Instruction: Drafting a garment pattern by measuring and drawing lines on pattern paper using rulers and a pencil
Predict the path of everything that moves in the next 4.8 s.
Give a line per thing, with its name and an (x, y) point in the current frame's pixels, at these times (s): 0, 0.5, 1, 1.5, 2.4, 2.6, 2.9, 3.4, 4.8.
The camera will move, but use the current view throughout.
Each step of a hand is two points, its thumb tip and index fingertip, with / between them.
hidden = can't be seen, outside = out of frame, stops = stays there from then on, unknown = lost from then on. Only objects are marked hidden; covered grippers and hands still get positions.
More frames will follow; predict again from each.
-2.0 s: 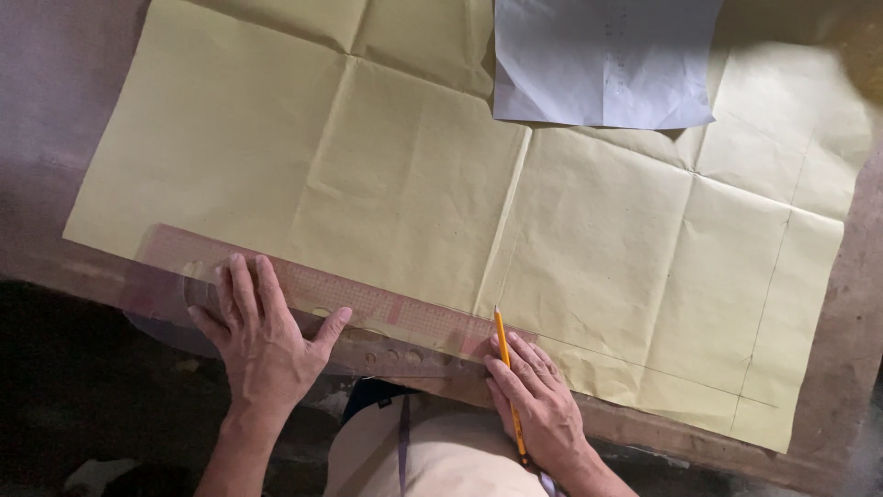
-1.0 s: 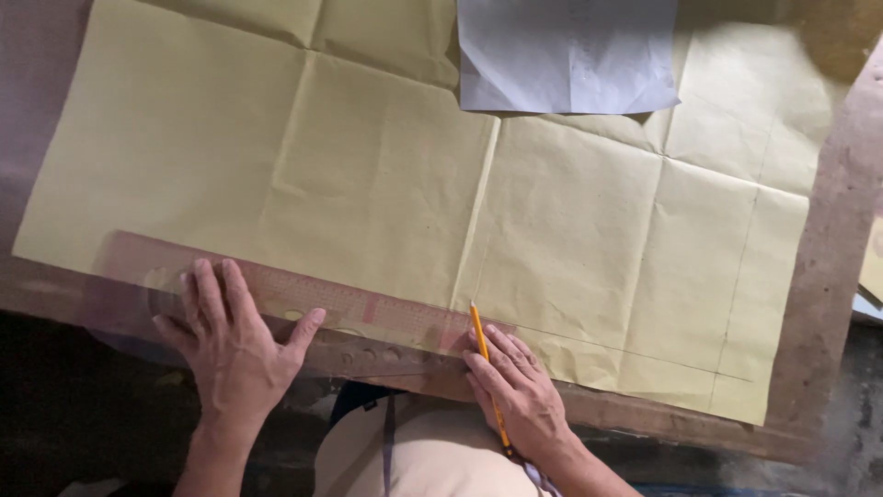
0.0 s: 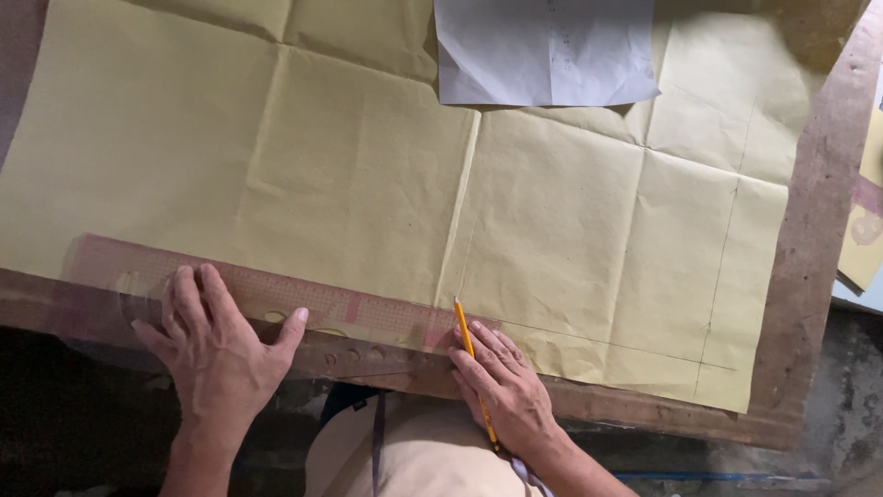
yellow pencil: (476, 373) (476, 376) (485, 308) (179, 229) (504, 304) (386, 336) (328, 340) (326, 336) (302, 308)
pink transparent curved ruler: (269, 315) (280, 314) (310, 312) (317, 300) (308, 307) (276, 305) (249, 297) (243, 293) (244, 319)
left hand: (303, 318)/(202, 269) (337, 319)/(198, 268) (348, 312)/(206, 265) (346, 320)/(207, 264) (306, 306)/(194, 267) (232, 289)/(100, 247) (164, 280)/(28, 232) (165, 278)/(16, 228) (184, 301)/(19, 260)
right hand: (456, 370)/(452, 353) (456, 370)/(448, 351) (467, 298)/(457, 284) (162, 230)/(151, 231) (495, 305)/(476, 287) (377, 343)/(355, 313) (321, 355)/(294, 315) (312, 348)/(298, 310) (298, 314)/(280, 295)

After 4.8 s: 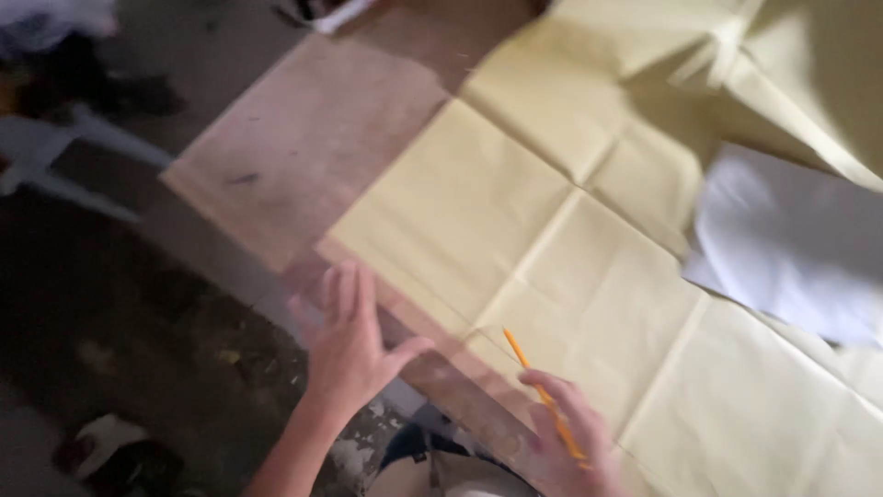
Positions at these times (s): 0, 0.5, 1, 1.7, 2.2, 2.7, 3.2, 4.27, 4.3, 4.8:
yellow pencil: (545, 398) (578, 421) outside outside outside outside outside outside stops
pink transparent curved ruler: (414, 359) (457, 376) (624, 355) stops
right hand: (539, 401)/(527, 377) (559, 425)/(566, 401) outside/(857, 470) outside outside outside outside outside stops

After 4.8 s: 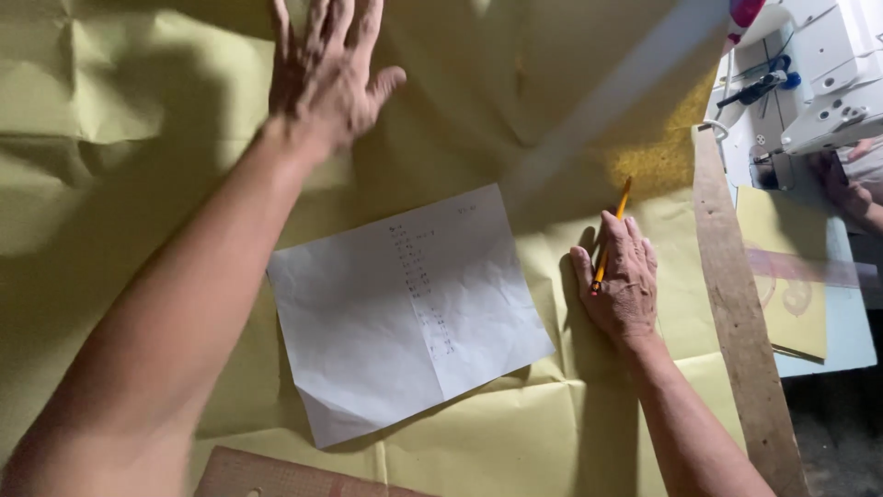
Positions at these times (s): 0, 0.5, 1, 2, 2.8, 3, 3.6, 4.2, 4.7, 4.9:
yellow pencil: (611, 236) (615, 223) (660, 350) outside outside outside outside (738, 435) (643, 406) (645, 407)
white measurement sheet: (410, 312) (410, 312) (410, 312) (520, 449) (521, 449) (520, 446) (534, 494) (561, 430) outside outside
left hand: (407, 77)/outside (259, 317)/(209, 245) (292, 380)/(251, 307) outside/(489, 465) outside/(490, 465) outside/(490, 462) outside (496, 490)/(443, 414) outside outside/(435, 495)
right hand: (578, 251)/(605, 215) (575, 242)/(602, 204) (621, 367)/(645, 319) outside outside outside outside/(711, 482) (704, 430)/(729, 422) (620, 406)/(630, 391) (621, 409)/(631, 394)

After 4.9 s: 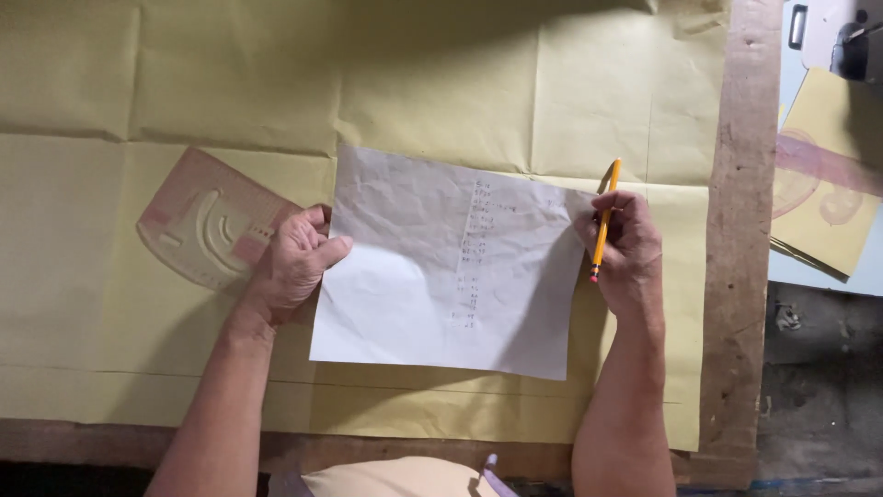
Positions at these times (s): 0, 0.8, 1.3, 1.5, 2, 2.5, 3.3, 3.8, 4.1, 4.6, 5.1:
left hand: (371, 240)/(367, 227) (356, 245)/(359, 214) (356, 248)/(358, 222) (356, 247)/(358, 222) (358, 247)/(361, 223) (353, 248)/(357, 224) (356, 247)/(357, 223) (355, 249)/(357, 223) (366, 246)/(368, 219) stops

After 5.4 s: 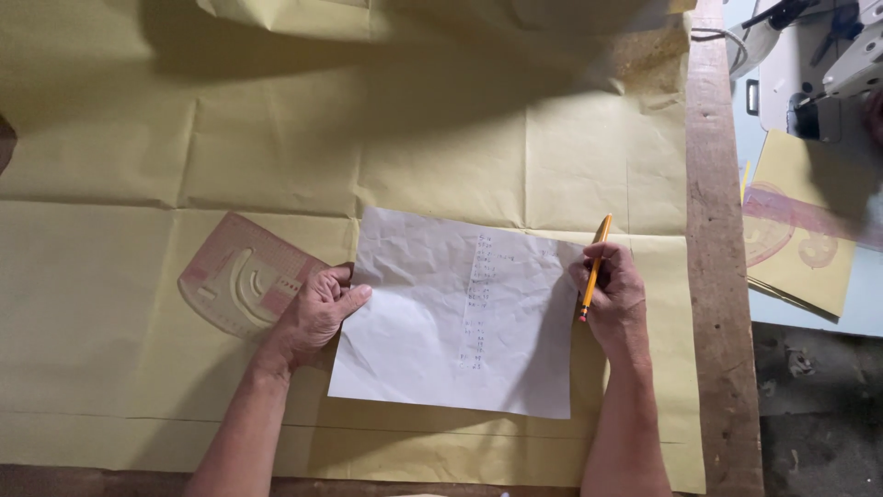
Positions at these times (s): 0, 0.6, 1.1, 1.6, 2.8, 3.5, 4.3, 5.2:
left hand: (377, 289)/(380, 284) (374, 287)/(378, 285) (376, 287)/(381, 281) (376, 288)/(380, 281) (381, 288)/(383, 283) (380, 293)/(382, 290) (393, 278)/(388, 278) (364, 274)/(363, 286)

